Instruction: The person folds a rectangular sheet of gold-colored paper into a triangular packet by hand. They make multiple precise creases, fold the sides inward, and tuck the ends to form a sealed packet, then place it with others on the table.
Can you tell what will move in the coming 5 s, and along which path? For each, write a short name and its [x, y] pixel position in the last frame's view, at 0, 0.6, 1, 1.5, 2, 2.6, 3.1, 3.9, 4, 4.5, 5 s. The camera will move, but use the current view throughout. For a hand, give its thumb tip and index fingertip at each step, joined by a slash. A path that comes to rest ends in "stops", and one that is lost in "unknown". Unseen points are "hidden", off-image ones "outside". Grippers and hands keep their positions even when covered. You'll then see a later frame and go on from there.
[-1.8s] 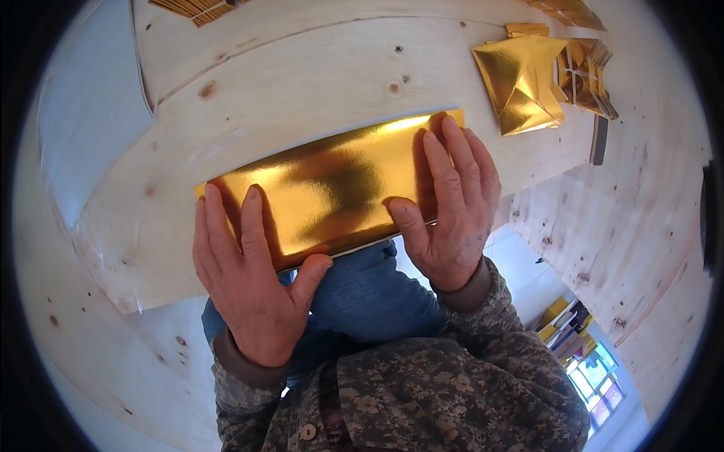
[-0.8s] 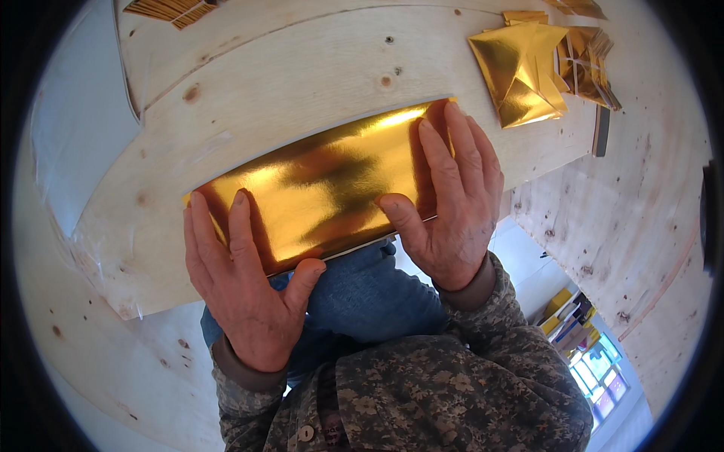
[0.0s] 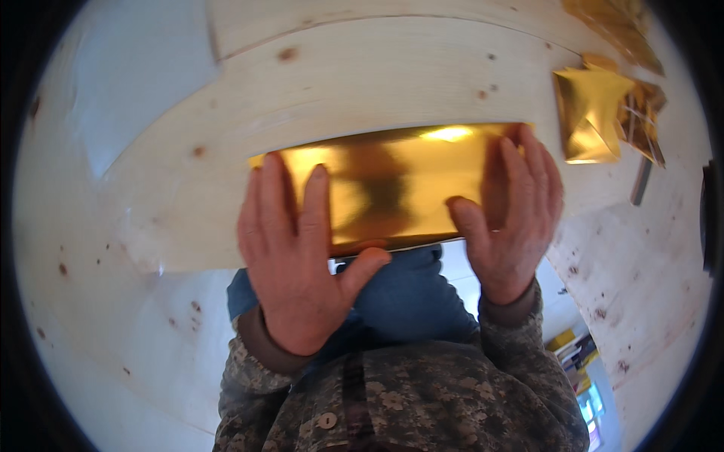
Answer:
left hand: [387, 251]/[314, 175] [392, 253]/[326, 173] [398, 251]/[326, 170] [400, 252]/[328, 170] [394, 253]/[327, 170] [386, 249]/[314, 171] [385, 253]/[308, 173] [383, 256]/[308, 172] [384, 257]/[307, 173] [386, 252]/[312, 174] [395, 251]/[327, 173]
right hand: [451, 195]/[508, 141] [464, 197]/[513, 138] stops

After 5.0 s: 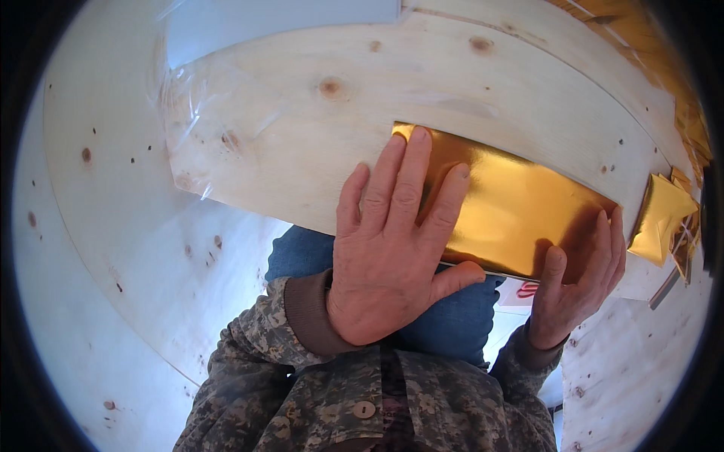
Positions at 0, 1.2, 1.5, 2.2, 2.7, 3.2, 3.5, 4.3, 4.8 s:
left hand: [480, 271]/[454, 172] [478, 274]/[458, 169] [477, 273]/[455, 168] [470, 274]/[430, 162] [466, 273]/[428, 161] unknown

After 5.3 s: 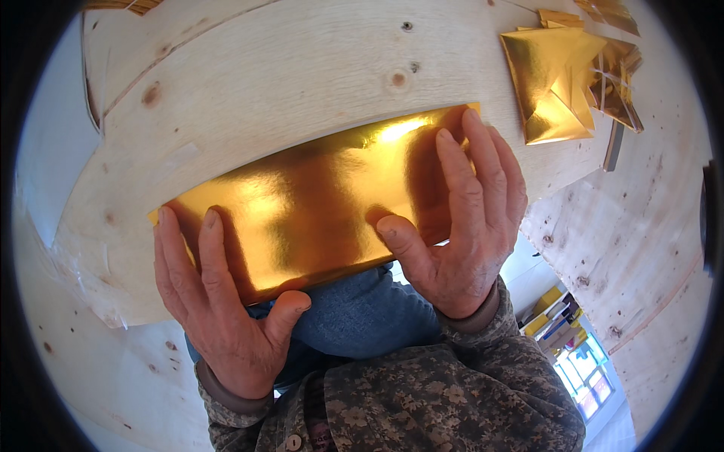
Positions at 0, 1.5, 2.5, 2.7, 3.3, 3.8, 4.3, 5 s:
gold foil paper sheet: [321, 209] [309, 203] [309, 171] [305, 161] [308, 140] [315, 138] stops
left hand: [313, 295]/[208, 219] [317, 282]/[220, 204] [299, 176]/[222, 169] [305, 165]/[236, 148] [306, 155]/[249, 104] [301, 152]/[247, 102] unknown
right hand: [377, 214]/[446, 135] [392, 195]/[441, 127] [372, 168]/[421, 149] [367, 161]/[419, 137] [342, 126]/[412, 94] [333, 115]/[408, 85] [349, 123]/[404, 83] [314, 159]/[299, 126]

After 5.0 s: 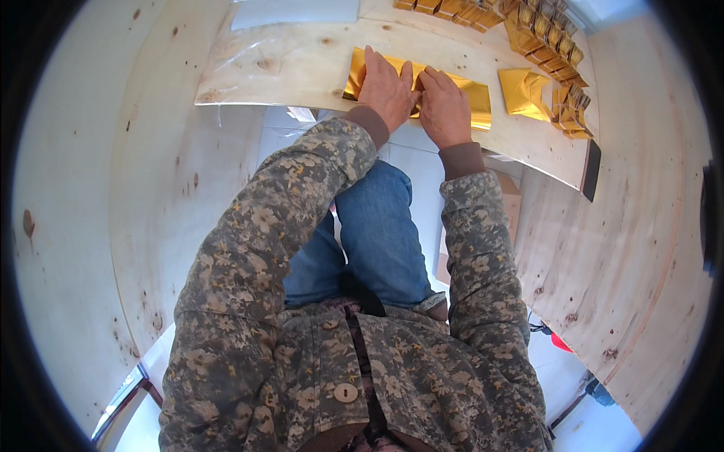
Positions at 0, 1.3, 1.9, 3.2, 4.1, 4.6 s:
left hand: [412, 94]/[404, 63] [382, 135]/[364, 93] [393, 90]/[396, 62] [385, 89]/[392, 62] stops
right hand: [419, 92]/[419, 79] [422, 92]/[423, 73] [422, 94]/[425, 72] [435, 111]/[420, 88] [378, 130]/[393, 95] [421, 150]/[457, 123]

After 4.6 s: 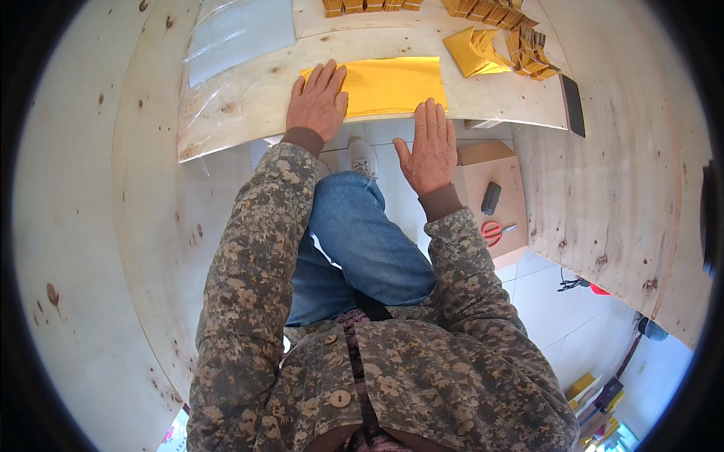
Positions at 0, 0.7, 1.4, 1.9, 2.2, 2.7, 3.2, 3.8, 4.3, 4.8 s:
gold foil paper sheet: [377, 87] [371, 93] [367, 91] [371, 89] [376, 89] [357, 71] [365, 79] [371, 79] stops
left hand: [342, 94]/[341, 68] [340, 128]/[338, 85] [331, 122]/[330, 104] [331, 111]/[327, 90] [336, 100]/[329, 81] [319, 104]/[319, 90] [326, 98]/[320, 91] [333, 79]/[323, 67] [353, 132]/[346, 92] [363, 125]/[351, 94]
right hand: [395, 141]/[421, 104] [416, 139]/[433, 104] [356, 121]/[356, 99] [347, 119]/[350, 109] [358, 118]/[362, 104] [375, 103]/[368, 93] [364, 118]/[361, 107] [370, 105]/[373, 95] [375, 99]/[371, 88] [381, 96]/[373, 84]

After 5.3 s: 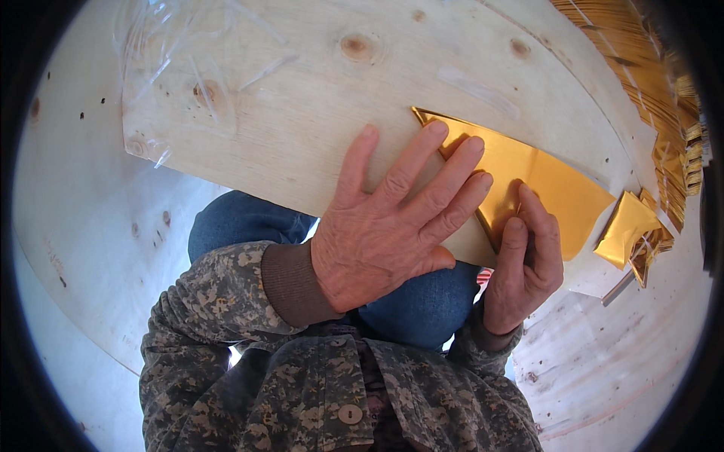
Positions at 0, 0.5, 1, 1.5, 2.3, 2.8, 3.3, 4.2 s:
left hand: [461, 263]/[472, 178] [461, 261]/[473, 178] [460, 261]/[465, 175] [460, 262]/[468, 176] [458, 261]/[464, 173] [455, 262]/[464, 172] [459, 261]/[458, 169] [453, 229]/[475, 143]

